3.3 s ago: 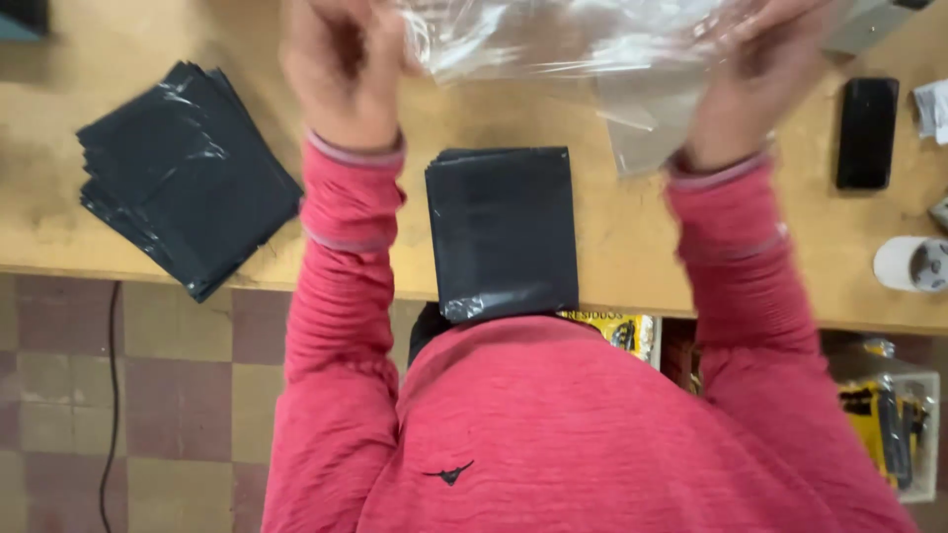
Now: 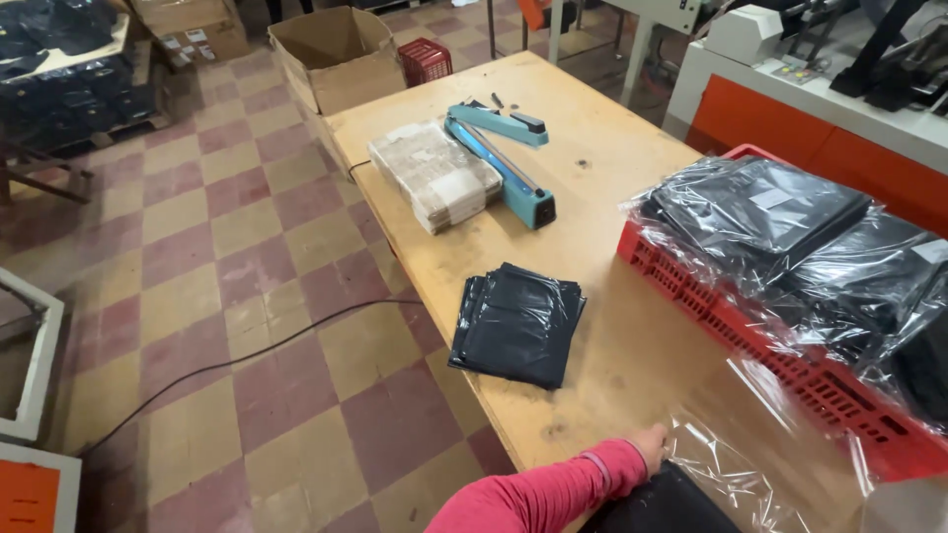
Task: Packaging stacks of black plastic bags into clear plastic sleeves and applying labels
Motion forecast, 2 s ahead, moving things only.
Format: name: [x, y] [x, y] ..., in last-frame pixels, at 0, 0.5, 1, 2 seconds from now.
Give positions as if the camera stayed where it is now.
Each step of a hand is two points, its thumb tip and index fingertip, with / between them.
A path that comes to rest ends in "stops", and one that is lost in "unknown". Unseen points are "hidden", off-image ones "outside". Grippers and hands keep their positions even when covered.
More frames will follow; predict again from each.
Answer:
stack of folded black plastic bags: [664, 508] [686, 521] [698, 524] outside
clear plastic sleeve: [755, 452] [751, 466] [734, 469] [718, 490]
left hand: [659, 455]/[659, 447] [687, 460]/[678, 455] [664, 452]/[669, 449] [671, 471]/[672, 457]

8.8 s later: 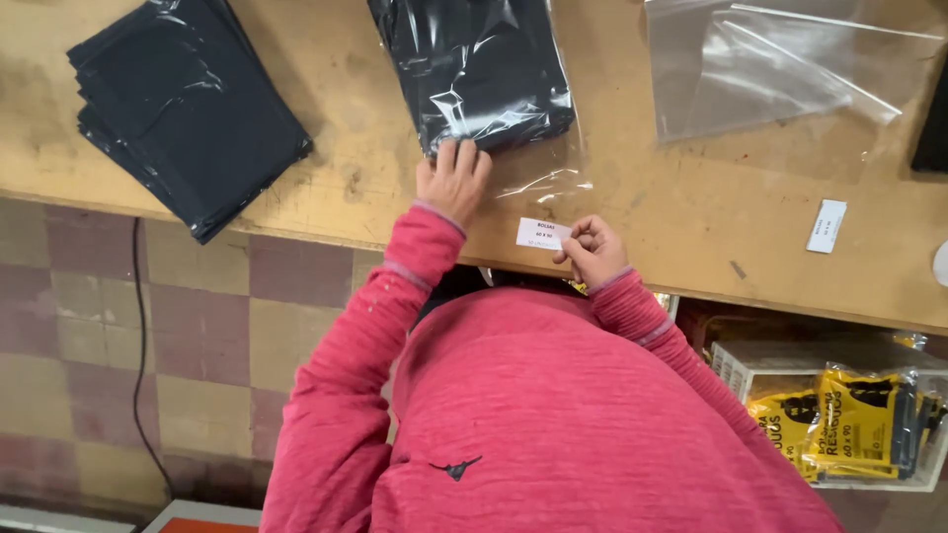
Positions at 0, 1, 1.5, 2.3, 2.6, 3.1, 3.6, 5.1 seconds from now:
stack of folded black plastic bags: [477, 67] [495, 60] [489, 80] outside outside outside hidden hidden
clear plastic sleeve: [486, 86] [501, 78] [498, 105] outside outside outside hidden hidden
small white label: [544, 234] [487, 41] [480, 47] outside outside outside hidden hidden
left hand: [476, 158]/[478, 160] [527, 197]/[527, 191] [468, 146]/[422, 134] [308, 116]/[298, 103] outside outside outside [643, 46]/[633, 35]
right hand: [565, 242]/[571, 236] [509, 130]/[534, 99] [588, 121]/[604, 120] [434, 94]/[439, 81] outside outside outside [630, 124]/[623, 124]

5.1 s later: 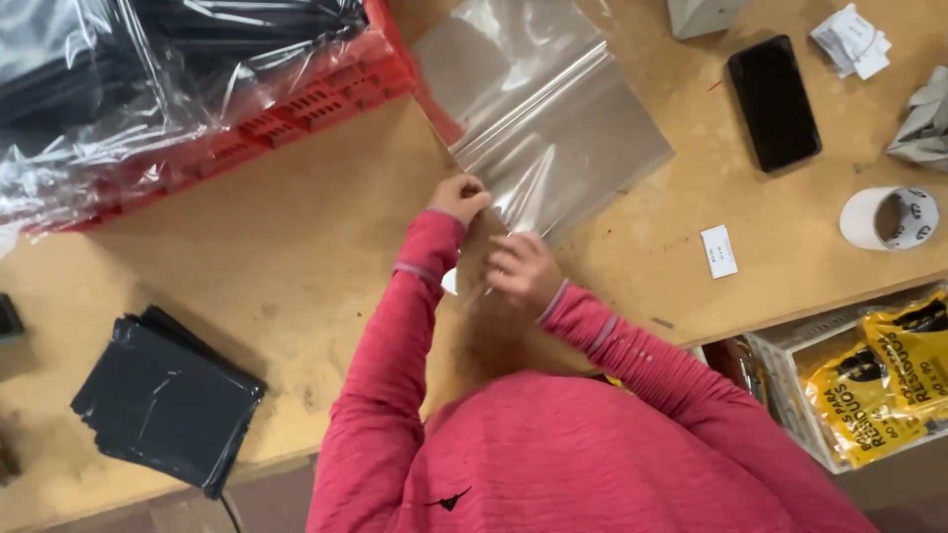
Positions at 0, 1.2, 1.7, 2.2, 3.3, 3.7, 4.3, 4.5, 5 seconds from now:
stack of folded black plastic bags: [167, 400] [167, 400] [167, 400] [167, 400] [248, 382] [246, 377] [224, 380] [218, 395] [214, 391]
clear plastic sleeve: [511, 200] [418, 247] [524, 252] hidden hidden hidden hidden hidden hidden
left hand: [495, 197]/[485, 191] [313, 270]/[319, 266] [455, 364]/[463, 374] [336, 324]/[333, 318] [181, 329]/[186, 324] [177, 332]/[184, 323] [168, 331]/[182, 304] [152, 357]/[153, 344] [128, 371]/[132, 353]
right hand: [491, 280]/[491, 276] [531, 243]/[537, 240] [613, 150]/[606, 150] unknown

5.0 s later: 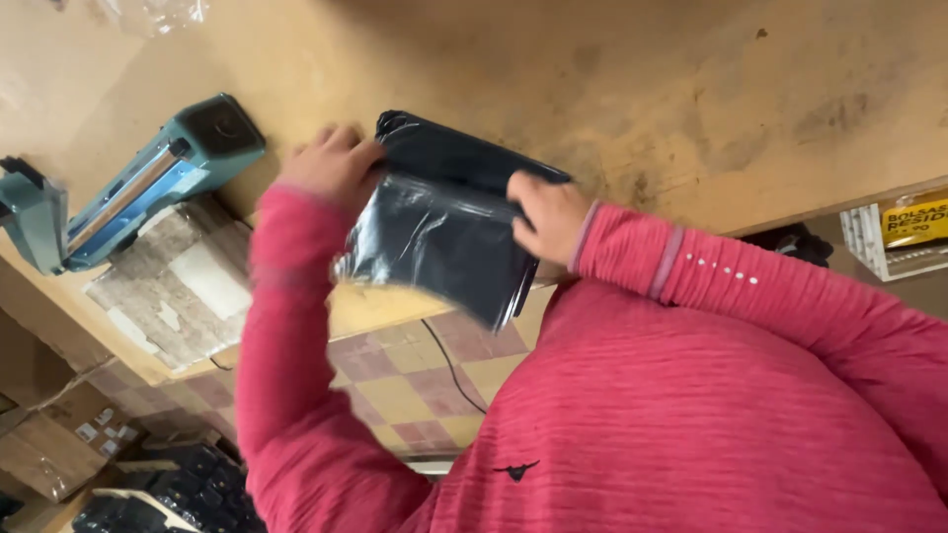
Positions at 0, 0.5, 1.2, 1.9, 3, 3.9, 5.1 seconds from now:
stack of folded black plastic bags: [444, 225] [451, 223] [444, 268] [464, 248] [676, 189] stops
clear plastic sleeve: hidden hidden hidden hidden outside [817, 67] [664, 113]
left hand: [375, 188]/[376, 168] [400, 157]/[409, 134] [354, 288]/[339, 246] [415, 186]/[416, 164] [913, 54]/outside [708, 178]/[734, 157] [605, 212]/[608, 218]
right hand: [515, 228]/[509, 199] [538, 206]/[542, 189] [500, 307]/[486, 273] [535, 231]/[538, 203] outside [826, 170]/[799, 166] [748, 165]/[768, 165]

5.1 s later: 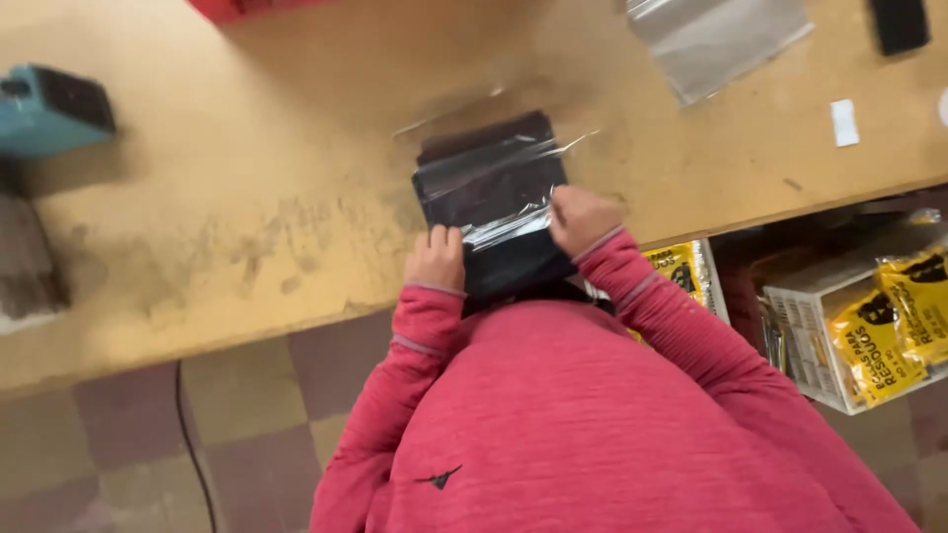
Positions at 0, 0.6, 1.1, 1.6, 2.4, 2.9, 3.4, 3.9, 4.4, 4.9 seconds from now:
stack of folded black plastic bags: [496, 212] [496, 212] [496, 212] [508, 259] [499, 254] [500, 254] [477, 231] [510, 64] [556, 89] [556, 89]
clear plastic sleeve: [492, 166] [488, 171] [462, 97] [462, 135] [466, 133] [472, 171] [466, 207] [515, 81] [556, 109] [556, 109]
small white label: [844, 121] [844, 121] [844, 121] [844, 121] [844, 121] [844, 121] [844, 121] [844, 121] [854, 100] [826, 115]
left hand: [452, 240]/[455, 244] [430, 224]/[415, 230] [379, 165]/[394, 149] [424, 203]/[416, 199] [440, 217]/[425, 211] [429, 241]/[426, 258] [438, 299]/[433, 314] [383, 138]/[393, 158] [479, 244]/[481, 257] [498, 233]/[498, 253]
right hand: [548, 209]/[560, 209] [579, 148]/[601, 148] [558, 97]/[562, 104] [537, 172]/[539, 171] [540, 170]/[554, 167] [557, 196]/[571, 209] [564, 244]/[576, 245] unknown

